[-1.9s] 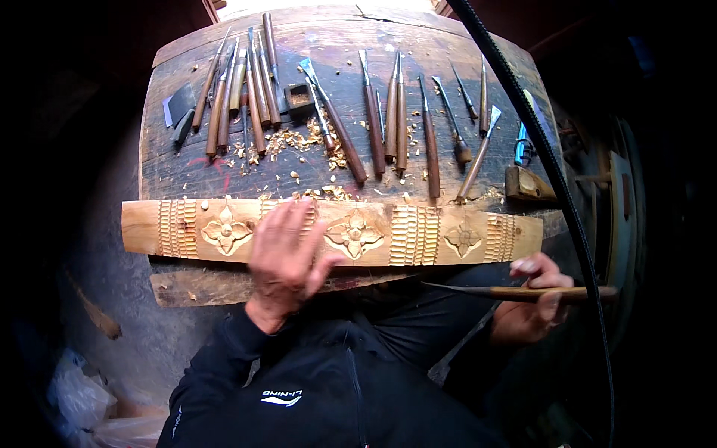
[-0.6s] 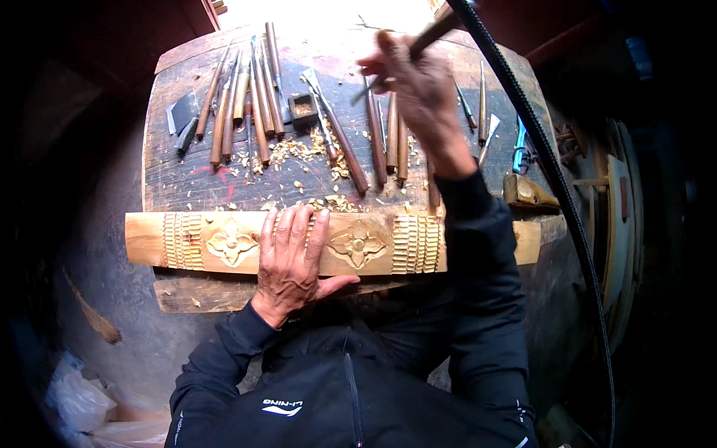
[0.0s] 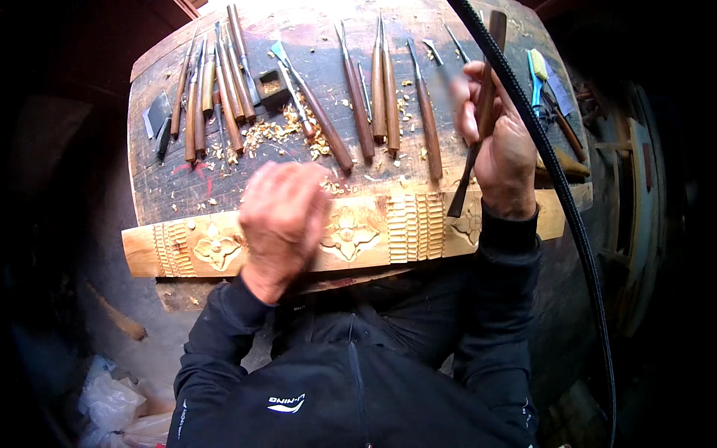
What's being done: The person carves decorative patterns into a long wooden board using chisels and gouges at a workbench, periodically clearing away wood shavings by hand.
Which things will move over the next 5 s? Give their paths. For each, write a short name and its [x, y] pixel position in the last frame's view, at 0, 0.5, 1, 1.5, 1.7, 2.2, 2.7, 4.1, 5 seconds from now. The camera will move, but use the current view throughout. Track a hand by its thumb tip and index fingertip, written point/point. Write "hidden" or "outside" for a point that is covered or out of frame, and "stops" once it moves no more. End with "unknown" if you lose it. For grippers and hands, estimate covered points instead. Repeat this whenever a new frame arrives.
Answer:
flat chisel with long wooden handle: [484, 112] [372, 103] [372, 130] [371, 138] [372, 139] [373, 140] [372, 140] [379, 141] [380, 143]
left hand: [330, 190]/[321, 172] [364, 164]/[366, 163] [365, 160]/[379, 165] [368, 156]/[379, 173] [370, 157]/[380, 173] [372, 158]/[377, 180] [369, 159]/[371, 182] [381, 165]/[383, 181] [382, 168]/[384, 184]
right hand: [503, 72]/[470, 76] [371, 58]/[357, 70] [381, 33]/[366, 46] [386, 41]/[368, 55] [392, 42]/[374, 57] [398, 45]/[379, 61] [398, 47]/[380, 65] [410, 44]/[389, 65] [408, 48]/[388, 73]

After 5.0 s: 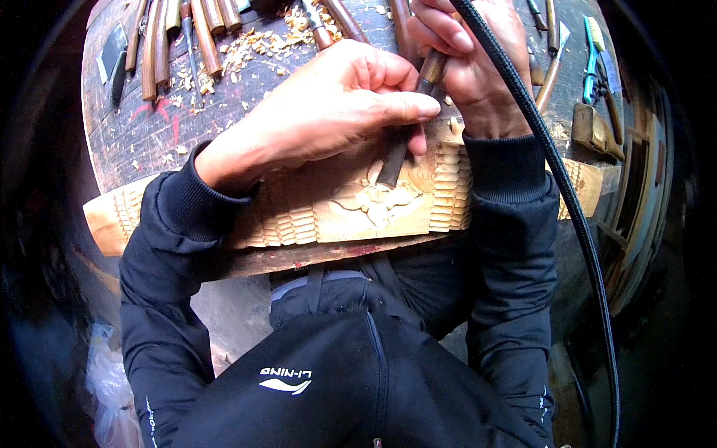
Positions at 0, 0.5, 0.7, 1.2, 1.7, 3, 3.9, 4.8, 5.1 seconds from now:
flat chisel with long wooden handle: [434, 67] [394, 40] [366, 44] [352, 50] [351, 54] [344, 57] [416, 40] [411, 52] [414, 53]
left hand: [440, 103]/[435, 125] [407, 69]/[411, 86] [387, 68]/[397, 66] [386, 95]/[383, 78] [385, 108]/[383, 99] [380, 126]/[364, 127] [411, 89]/[422, 98] [412, 84]/[415, 98] [415, 89]/[417, 103]

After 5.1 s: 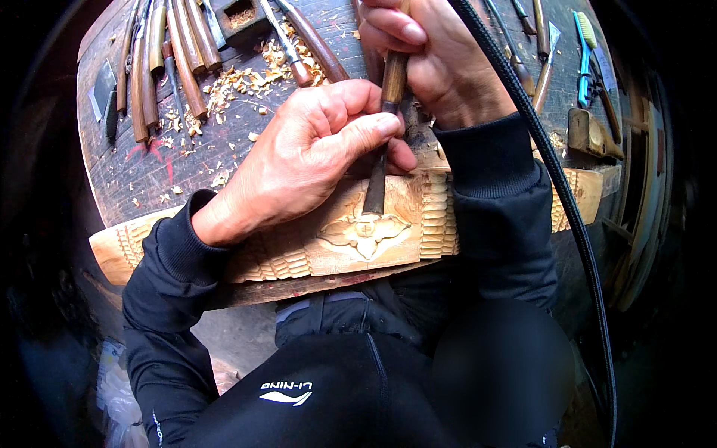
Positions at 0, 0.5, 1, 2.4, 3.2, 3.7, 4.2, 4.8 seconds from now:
flat chisel with long wooden handle: [394, 81] [401, 76] [390, 81] [404, 87] [471, 99] [462, 105] [465, 110] [465, 111]
left hand: [395, 122]/[401, 132] [402, 113]/[409, 130] [396, 118]/[396, 140] [401, 137]/[407, 146] [402, 144]/[420, 155] [397, 174]/[416, 160] [401, 175]/[418, 161] [399, 178]/[416, 166]
right hand: outside outside outside outside [557, 15]/[517, 18] [553, 5]/outside [561, 10]/outside [568, 15]/[524, 15]

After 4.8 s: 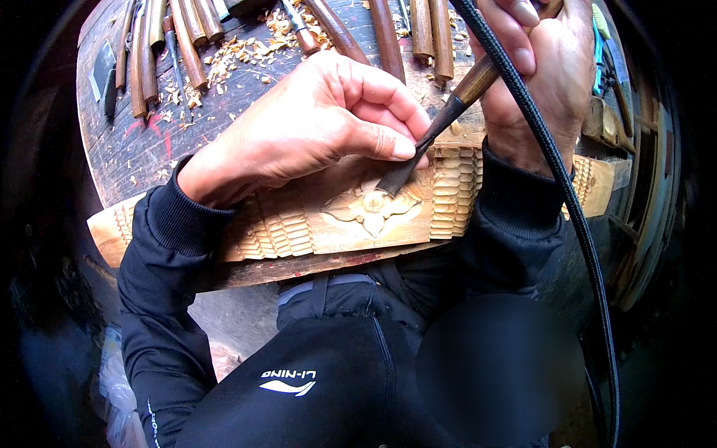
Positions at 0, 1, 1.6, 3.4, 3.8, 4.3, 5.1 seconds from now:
flat chisel with long wooden handle: [476, 81] [405, 14] [363, 20] [404, 41] [394, 43] [418, 37] [368, 30]
left hand: [407, 149]/[425, 139] [367, 27]/[391, 53] [372, 53]/[381, 71] [325, 46]/[317, 33] [319, 53]/[308, 39] [372, 87]/[379, 67] [376, 69]/[394, 70]

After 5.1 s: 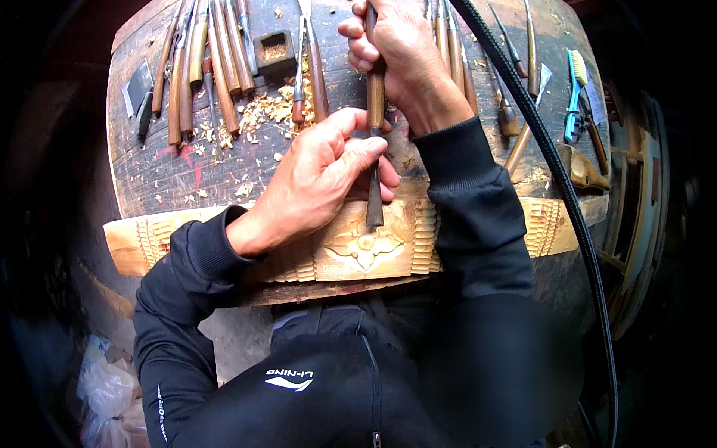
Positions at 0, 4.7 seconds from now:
right hand: [367, 5]/[351, 24] [359, 26]/[354, 39]

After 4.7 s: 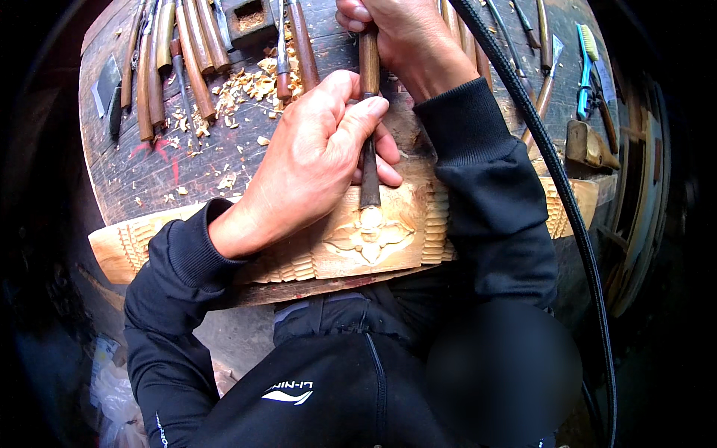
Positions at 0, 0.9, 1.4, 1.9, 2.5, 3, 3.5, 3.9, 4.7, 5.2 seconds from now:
flat chisel with long wooden handle: [369, 74] [380, 68] [380, 67] [374, 72] [366, 81] [383, 67] [378, 68] [376, 71] [360, 81] [355, 83]
left hand: [382, 100]/[383, 106] [382, 99]/[393, 101] [383, 99]/[390, 99] [383, 100]/[389, 104] [379, 109]/[373, 122] [383, 104]/[394, 105] [379, 103]/[388, 105] [384, 100]/[389, 106] [378, 106]/[372, 119] [377, 107]/[369, 122]
right hand: outside/[344, 3] outside outside outside outside outside outside outside outside outside

